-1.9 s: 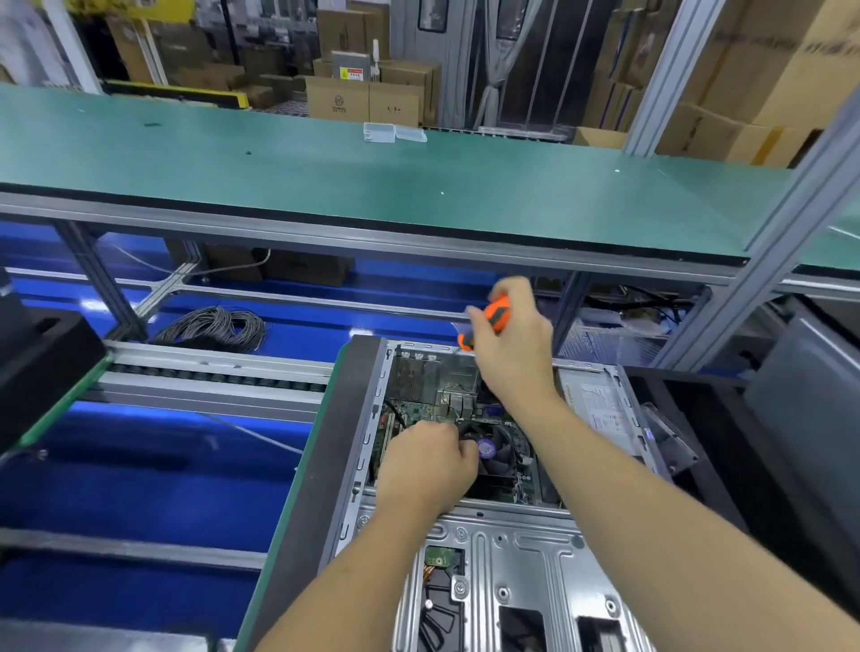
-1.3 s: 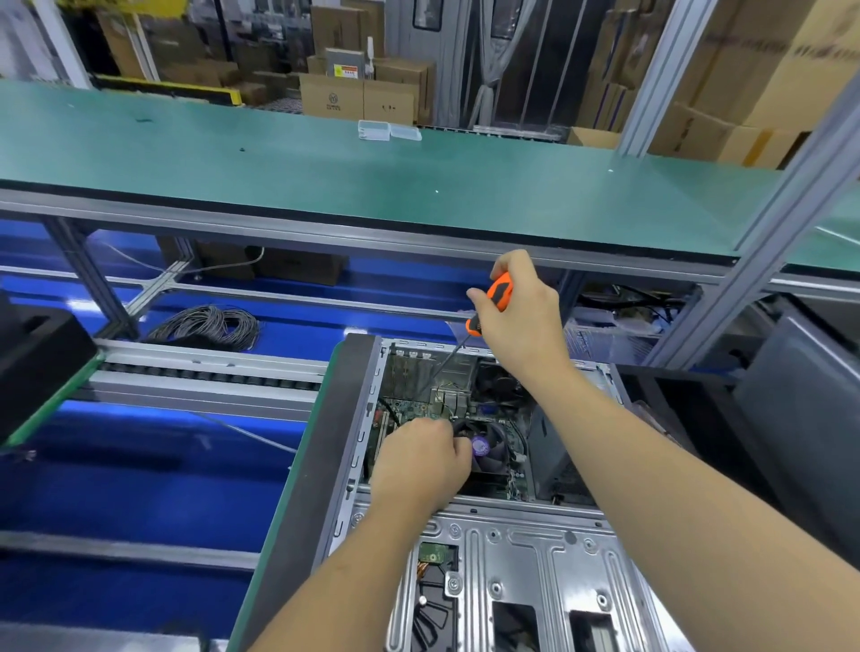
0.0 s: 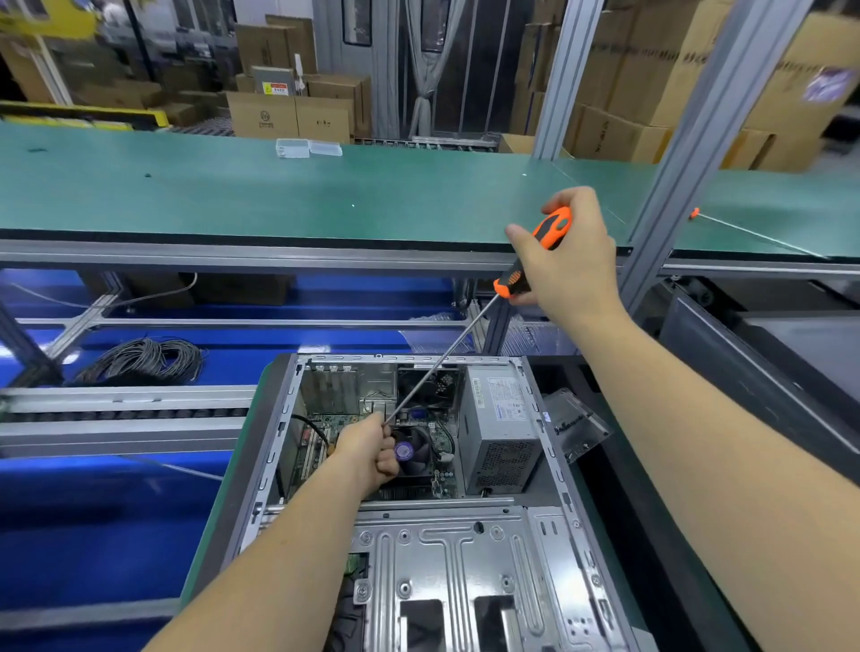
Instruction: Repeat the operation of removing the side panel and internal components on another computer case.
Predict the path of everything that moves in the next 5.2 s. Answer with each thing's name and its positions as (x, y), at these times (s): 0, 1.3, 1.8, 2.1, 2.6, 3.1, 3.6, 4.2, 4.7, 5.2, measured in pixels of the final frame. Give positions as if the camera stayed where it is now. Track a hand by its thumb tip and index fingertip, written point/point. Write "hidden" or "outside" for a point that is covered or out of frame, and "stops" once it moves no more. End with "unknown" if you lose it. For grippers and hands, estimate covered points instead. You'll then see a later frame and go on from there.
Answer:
orange and black long screwdriver: (503, 288) (356, 324) (353, 321) (323, 320) (325, 321) (322, 320) (311, 326) (270, 324) (335, 307) (312, 310)
left hand: (382, 419)/(384, 431) (265, 416)/(268, 453) stops
right hand: (513, 225)/(545, 215) (349, 287)/(368, 279) (344, 288)/(365, 278) (303, 282)/(326, 274) (307, 282)/(326, 273) (306, 281)/(325, 272) (289, 292)/(306, 279) (244, 325)/(256, 312) (314, 242)/(356, 261) (285, 264)/(320, 272)

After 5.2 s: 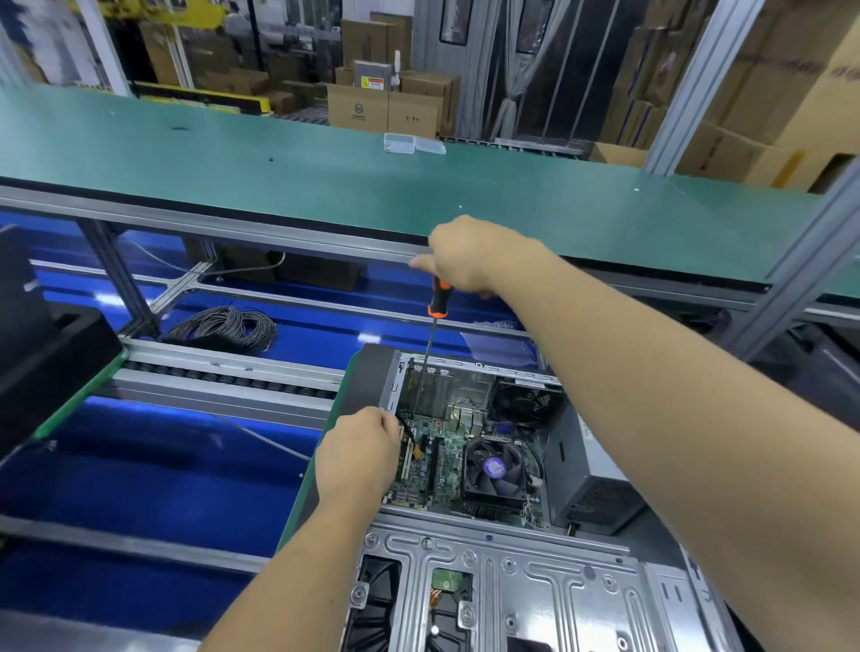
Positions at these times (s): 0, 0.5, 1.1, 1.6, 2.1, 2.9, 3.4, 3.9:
right hand: (418, 264)/(451, 276) (414, 276)/(456, 277) (412, 280)/(431, 273) (407, 293)/(432, 278) (425, 282)/(440, 271) (411, 270)/(450, 270) (408, 288)/(441, 277) (424, 285)/(445, 273)

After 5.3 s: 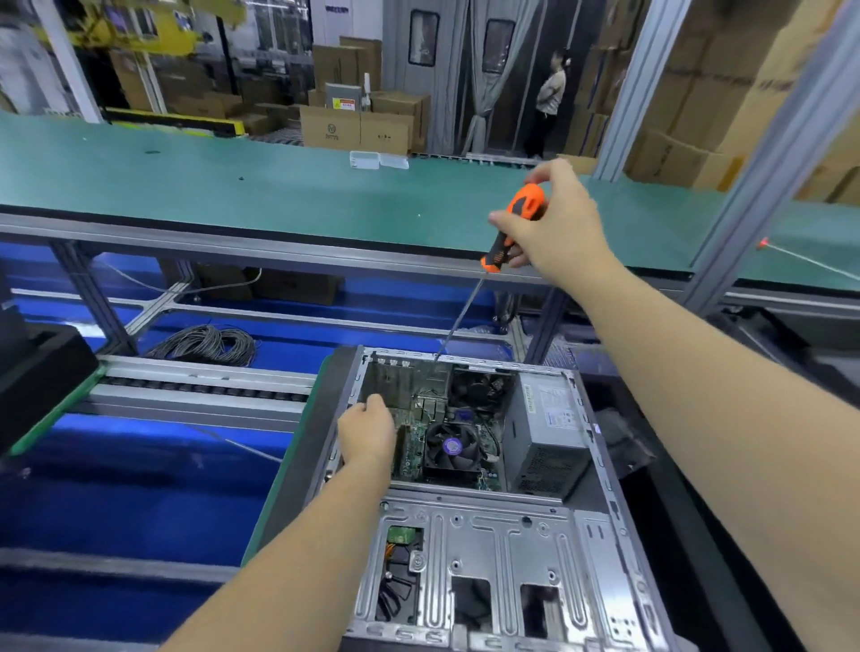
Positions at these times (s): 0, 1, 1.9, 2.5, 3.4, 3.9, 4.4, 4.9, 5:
orange and black long screwdriver: (490, 265) (680, 264) (730, 464) (711, 472) (624, 528) (632, 546) (644, 571) (662, 608) (662, 608)
open desktop computer case: (464, 497) (464, 497) (464, 497) (464, 497) (464, 497) (478, 497) (464, 491) (439, 477) (440, 479)
left hand: (370, 406)/(380, 423) (433, 425)/(454, 415) (639, 416)/(654, 420) (645, 401)/(648, 408) (486, 432)/(480, 444) (445, 447)/(425, 469) (424, 448)/(396, 485) (442, 426)/(429, 457) (445, 435)/(430, 471)
right hand: (493, 215)/(526, 190) (669, 180)/(677, 197) (676, 401)/(680, 425) (675, 424)/(680, 445) (612, 537)/(600, 531) (573, 399)/(581, 382) (583, 448)/(581, 410) (566, 395)/(582, 379) (547, 388)/(564, 391)

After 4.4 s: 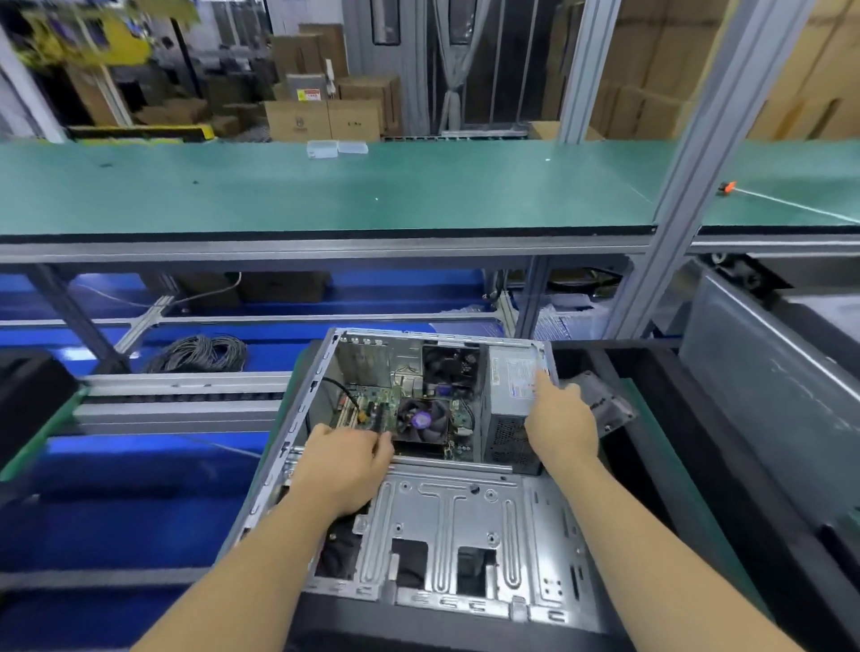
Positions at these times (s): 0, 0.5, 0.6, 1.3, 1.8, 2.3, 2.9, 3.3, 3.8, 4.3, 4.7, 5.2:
orange and black long screwdriver: (621, 551) (642, 581) stops
open desktop computer case: (430, 468) (405, 456) (408, 458) (391, 468) (392, 464) (399, 450) (401, 456) (402, 465) (402, 466) (427, 450) (415, 462) (425, 462)
left hand: (386, 430)/(362, 469) (403, 407)/(392, 439) (408, 415)/(396, 452) (394, 401)/(364, 432) (378, 425)/(359, 378) (391, 408)/(406, 358) (377, 415)/(378, 370) (391, 406)/(406, 374) (411, 396)/(424, 371) (448, 390)/(463, 369) (269, 413)/(278, 420) outside
right hand: (548, 413)/(545, 376) (531, 362)/(547, 345) (512, 358)/(531, 359) (554, 423)/(563, 435) (494, 379)/(514, 385) (528, 432)/(556, 451) (503, 352)/(519, 343) (556, 423)/(575, 425) (512, 392)/(535, 403) (545, 408)/(569, 429) (457, 414)/(466, 382) (172, 612)/(171, 610)

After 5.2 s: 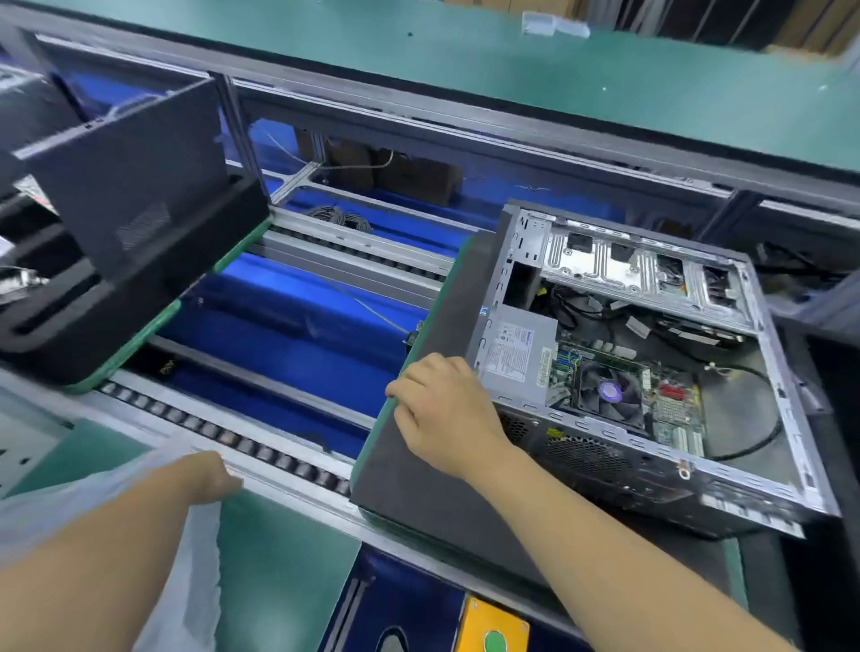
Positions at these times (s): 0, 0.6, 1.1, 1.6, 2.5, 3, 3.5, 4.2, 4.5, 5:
blue corded electric screwdriver: hidden hidden hidden hidden (481, 612) (711, 367) (645, 306) (613, 313) (614, 316) (598, 319)
left hand: (235, 477)/(210, 466) (301, 492)/(293, 500) unknown
right hand: (403, 398)/(392, 398) (366, 462)/(364, 459) unknown

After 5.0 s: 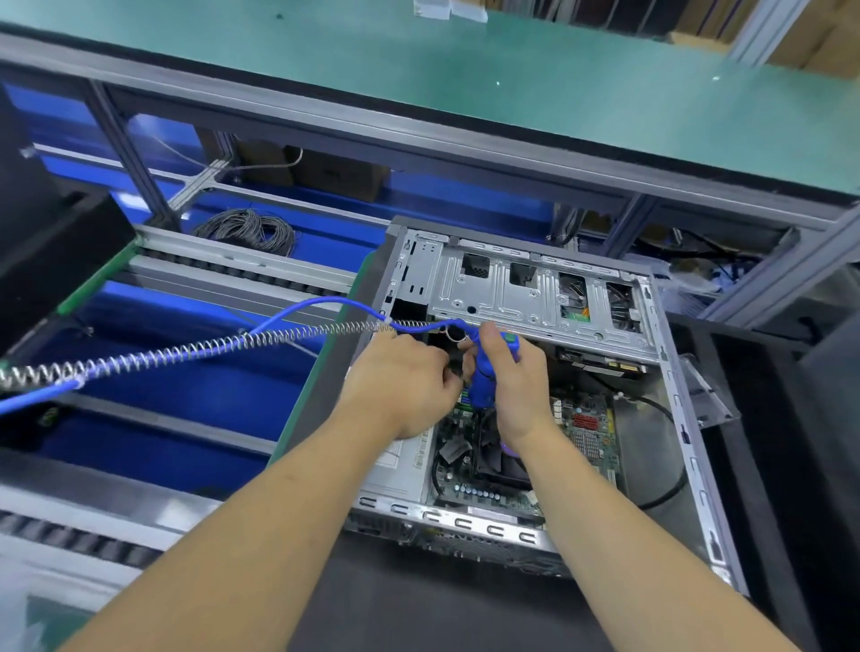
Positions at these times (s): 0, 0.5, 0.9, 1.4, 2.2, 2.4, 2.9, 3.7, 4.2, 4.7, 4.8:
blue corded electric screwdriver: (485, 371) (493, 374) (491, 381) (606, 379) (595, 398) (594, 399) (613, 438) (594, 447) (626, 426) (495, 420) (493, 421)
left hand: (456, 366)/(425, 386) (451, 370)/(423, 386) (452, 366)/(422, 390) (449, 367)/(425, 384) (503, 487)/(503, 421) (502, 485)/(502, 420) (503, 486)/(504, 432) (502, 485)/(504, 433) (502, 465)/(494, 419) (451, 360)/(421, 384) (451, 360)/(423, 383)
right hand: (480, 324)/(469, 367) (495, 329)/(479, 370) (492, 342)/(480, 376) (624, 322)/(591, 364) (605, 357)/(583, 390) (602, 359)/(588, 386) (627, 382)/(593, 428) (593, 409)/(584, 441) (644, 370)/(603, 414) (495, 360)/(476, 401) (492, 360)/(473, 401)

